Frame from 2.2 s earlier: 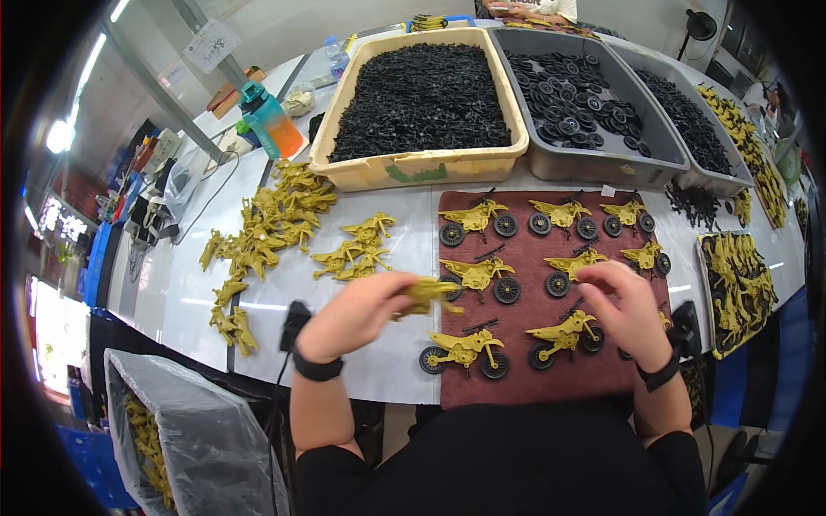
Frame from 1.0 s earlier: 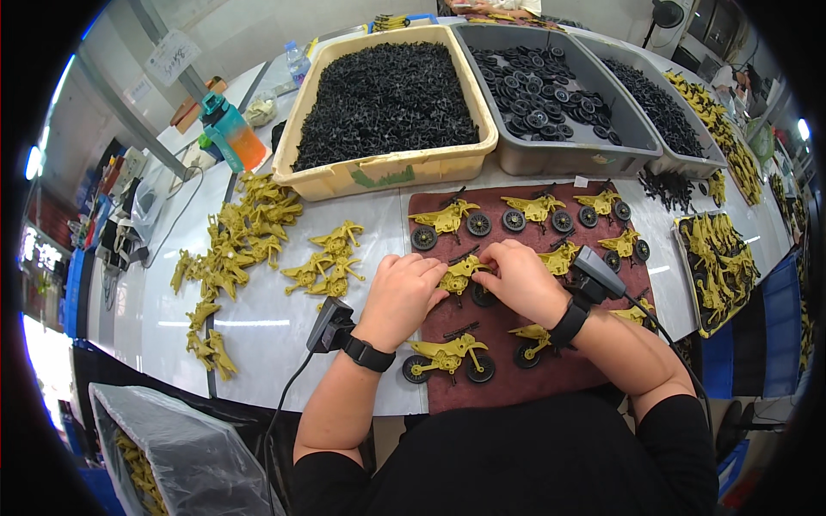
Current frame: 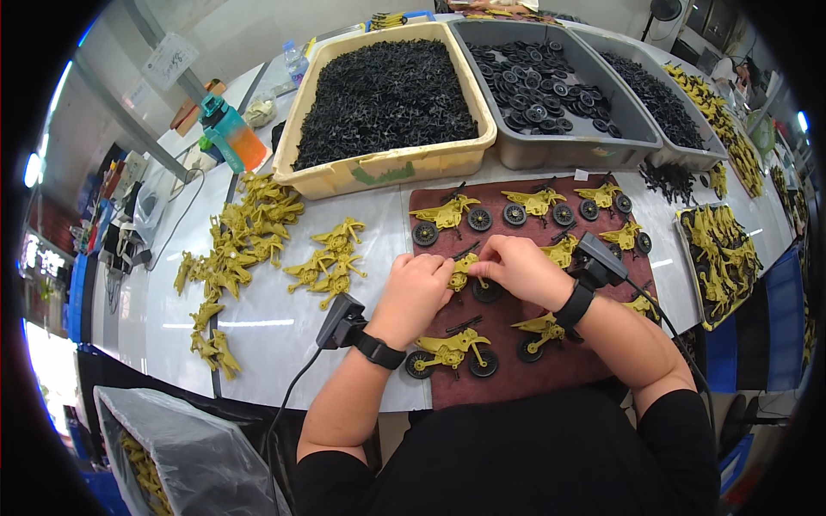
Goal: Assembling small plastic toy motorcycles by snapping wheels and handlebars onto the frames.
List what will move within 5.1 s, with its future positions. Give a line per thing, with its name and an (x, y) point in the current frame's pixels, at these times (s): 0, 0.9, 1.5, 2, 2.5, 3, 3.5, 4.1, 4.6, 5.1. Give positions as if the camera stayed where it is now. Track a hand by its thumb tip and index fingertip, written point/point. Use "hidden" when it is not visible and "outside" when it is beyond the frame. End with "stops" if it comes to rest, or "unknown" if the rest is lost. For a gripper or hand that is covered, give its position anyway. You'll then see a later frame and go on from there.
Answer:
yellow toy motorcycle: (461, 271) (490, 298) (490, 307) (487, 277) (490, 278) (486, 287) (489, 294) (481, 298) (476, 297) (484, 304)
left hand: (446, 294)/(453, 265) (481, 317)/(477, 293) (480, 325)/(484, 292) (473, 306)/(467, 272) (476, 307)/(472, 278) (485, 317)/(474, 284) (491, 322)/(488, 283) (490, 322)/(486, 286) (490, 312)/(480, 285) (491, 326)/(488, 296)
right hand: (474, 268)/(486, 257) (495, 315)/(499, 282) (497, 328)/(495, 289) (490, 312)/(499, 295) (499, 303)/(509, 301) (495, 324)/(538, 252) (504, 312)/(509, 272) (505, 309)/(508, 272) (505, 300)/(505, 265) (508, 310)/(511, 280)

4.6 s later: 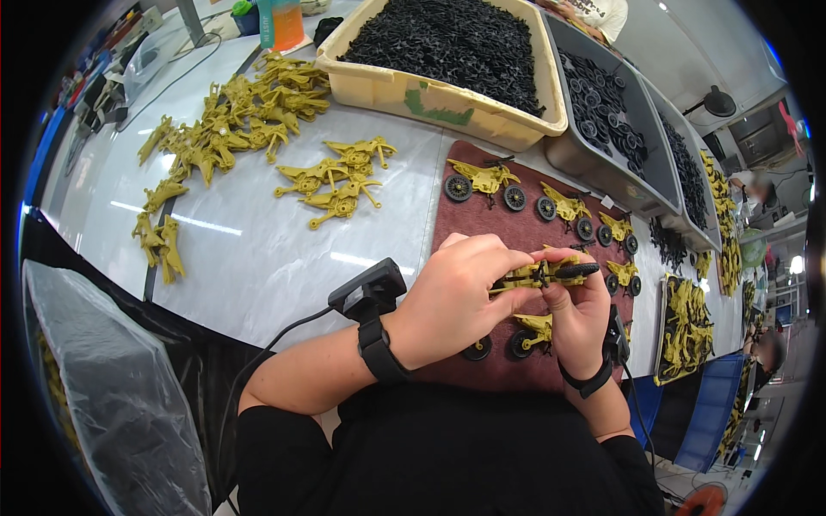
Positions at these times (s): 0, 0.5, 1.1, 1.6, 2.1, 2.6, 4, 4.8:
yellow toy motorcycle: (536, 276) (548, 287) (549, 266) (536, 257) (491, 242) (489, 256) stops
yellow motorcycle frame half: (308, 178) (308, 178) (308, 178) (308, 178) (308, 178) (301, 184) (571, 263) (573, 262)
left hand: (525, 296)/(528, 265) (519, 311)/(540, 279) (507, 294)/(542, 283) (505, 268)/(507, 238) (416, 186)/(406, 149) (288, 206)/(296, 175) (548, 274)/(559, 254) (551, 271)/(561, 255)
right hand: (542, 289)/(550, 255) (544, 301)/(557, 271) (580, 262)/(554, 233) (532, 278)/(544, 242) (499, 238)/(511, 217) (531, 233)/(532, 218) (574, 266)/(583, 250) (577, 263)/(583, 249)

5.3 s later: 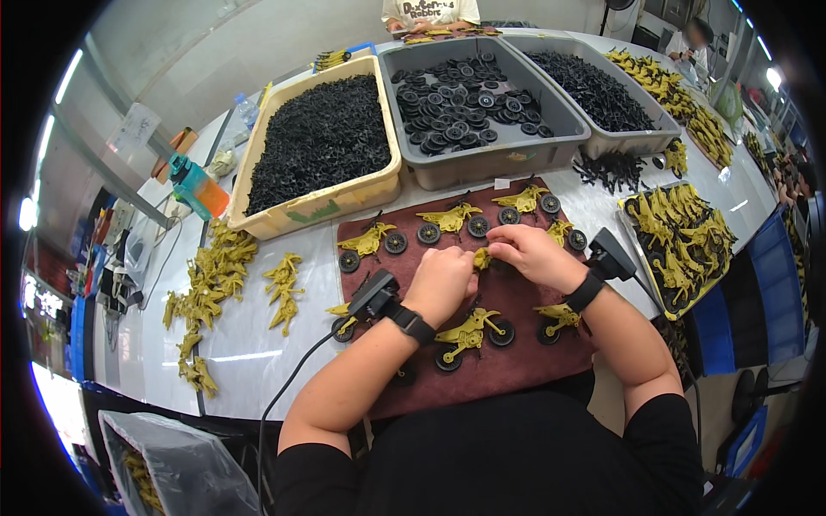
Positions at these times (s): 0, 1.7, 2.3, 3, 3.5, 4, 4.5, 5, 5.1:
yellow toy motorcycle: (481, 258) (456, 299) (487, 251) (463, 270) stops
yellow toy motorcycle: (560, 232) (560, 232) (560, 232) (560, 232) (560, 233) (555, 232) (558, 230) (579, 282) (576, 293)
yellow motorcycle frame half: (285, 311) (285, 311) (285, 311) (328, 282) (556, 235) (551, 235) hidden hidden hidden
left hand: (469, 279)/(467, 264) (449, 317)/(444, 282) (348, 300)/(333, 276) (328, 305)/(311, 276) (549, 255)/(545, 244) (545, 253)/(540, 244) (546, 251)/(538, 245) (568, 304)/(560, 290) (560, 314)/(561, 294)
right hand: (490, 257)/(492, 238) (489, 306)/(475, 272) (505, 245)/(512, 226) (534, 215)/(531, 213) (563, 231)/(567, 223) (558, 232)/(564, 221) (561, 228)/(568, 230) (576, 298)/(579, 271) (572, 312)/(576, 284)

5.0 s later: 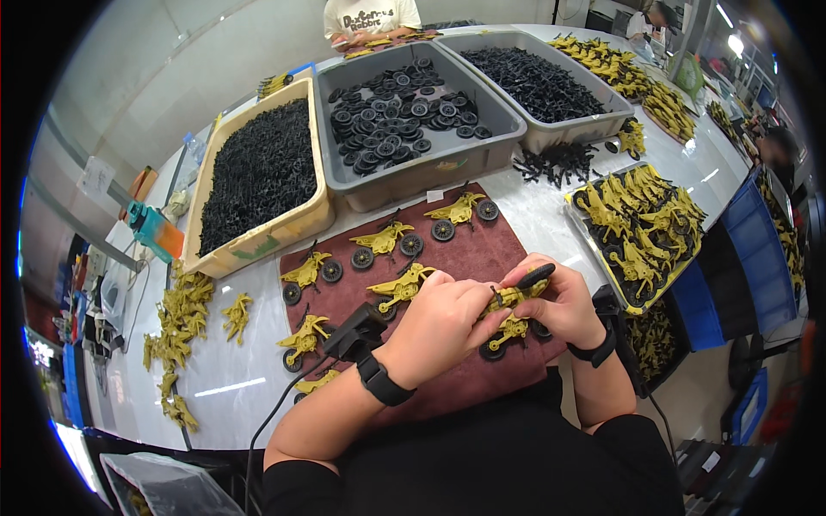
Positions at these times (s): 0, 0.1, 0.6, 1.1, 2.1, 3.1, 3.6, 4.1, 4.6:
yellow toy motorcycle: (507, 297) (502, 310) (478, 301) (451, 298) (494, 264) (436, 275) stops
yellow toy motorcycle: (308, 271) (308, 271) (308, 271) (308, 271) (308, 271) (312, 262) (318, 266) stops
yellow motorcycle frame half: (236, 308) (236, 308) (236, 308) (236, 308) (236, 308) (311, 262) (318, 266) stops
left hand: (502, 319)/(491, 305) (493, 331)/(491, 311) (451, 319)/(463, 293) (454, 338)/(398, 251) (266, 306)/(256, 284) (307, 280)/(300, 259) (313, 286)/(309, 267) stops
right hand: (509, 313)/(510, 284) (504, 328)/(507, 298) (490, 310)/(487, 262) (484, 306)/(490, 248) (511, 248)/(517, 233) (332, 265)/(334, 252) (345, 267)/(346, 258) stops

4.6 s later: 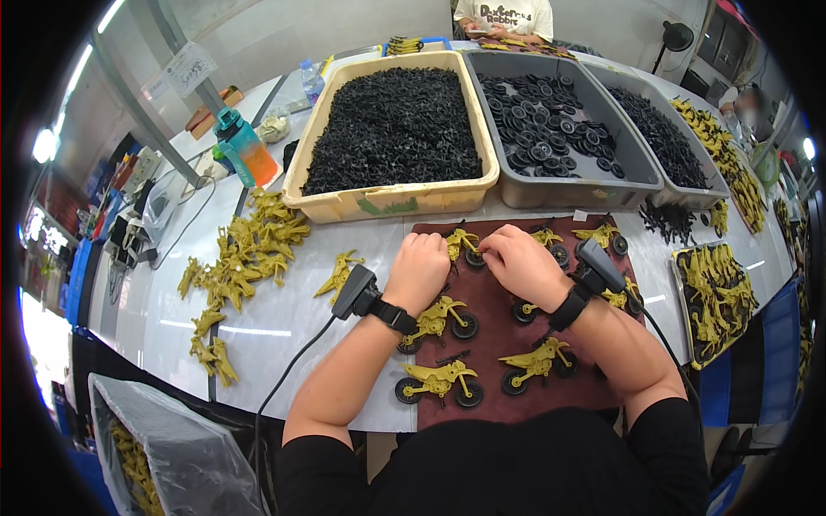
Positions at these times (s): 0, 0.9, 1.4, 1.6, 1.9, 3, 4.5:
yellow toy motorcycle: (460, 244) (483, 280) (466, 258) (468, 258) (455, 270) (448, 246) (476, 250)
yellow motorcycle frame half: (338, 275) (338, 275) (338, 275) (338, 275) (338, 275) (343, 267) (531, 244)
left hand: (443, 264)/(442, 244) (477, 303)/(473, 282) (444, 287)/(462, 259) (461, 282)/(427, 219) (444, 283)/(441, 253) (341, 294)/(326, 283) (516, 253)/(518, 237)
right hand: (489, 255)/(486, 248) (495, 289)/(494, 251) (500, 252)/(476, 247) (492, 259)/(484, 238) (483, 276)/(473, 246) (459, 237)/(477, 232) (537, 239)/(551, 236)

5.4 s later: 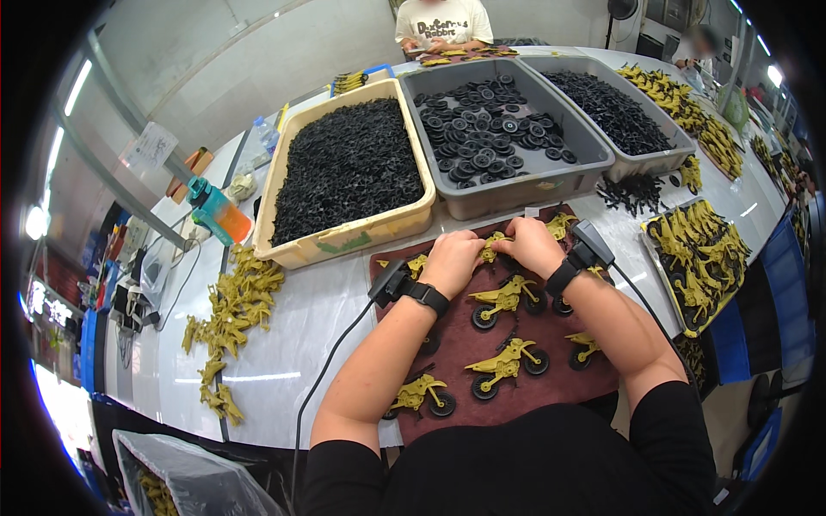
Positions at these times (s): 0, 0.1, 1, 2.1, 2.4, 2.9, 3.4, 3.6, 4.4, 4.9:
yellow toy motorcycle: (492, 248) (491, 248) (503, 290) (502, 303) (498, 320) (506, 331) (508, 370) (509, 369) (530, 329) (521, 337)
left hand: (478, 262)/(482, 247) (481, 262)/(483, 247) (499, 299)/(498, 278) (486, 341)/(415, 247) (474, 324)/(472, 295) (492, 343)/(486, 309) (498, 381)/(487, 349) (494, 375)/(481, 344) (488, 342)/(498, 320) (491, 346)/(478, 325)
right hand: (493, 245)/(512, 237) (494, 248)/(512, 240) (521, 289)/(516, 264) (533, 293)/(524, 252) (527, 309)/(517, 278) (523, 324)/(526, 291) (522, 357)/(531, 326) (523, 353)/(533, 325) (534, 286)/(516, 309) (522, 344)/(517, 298)

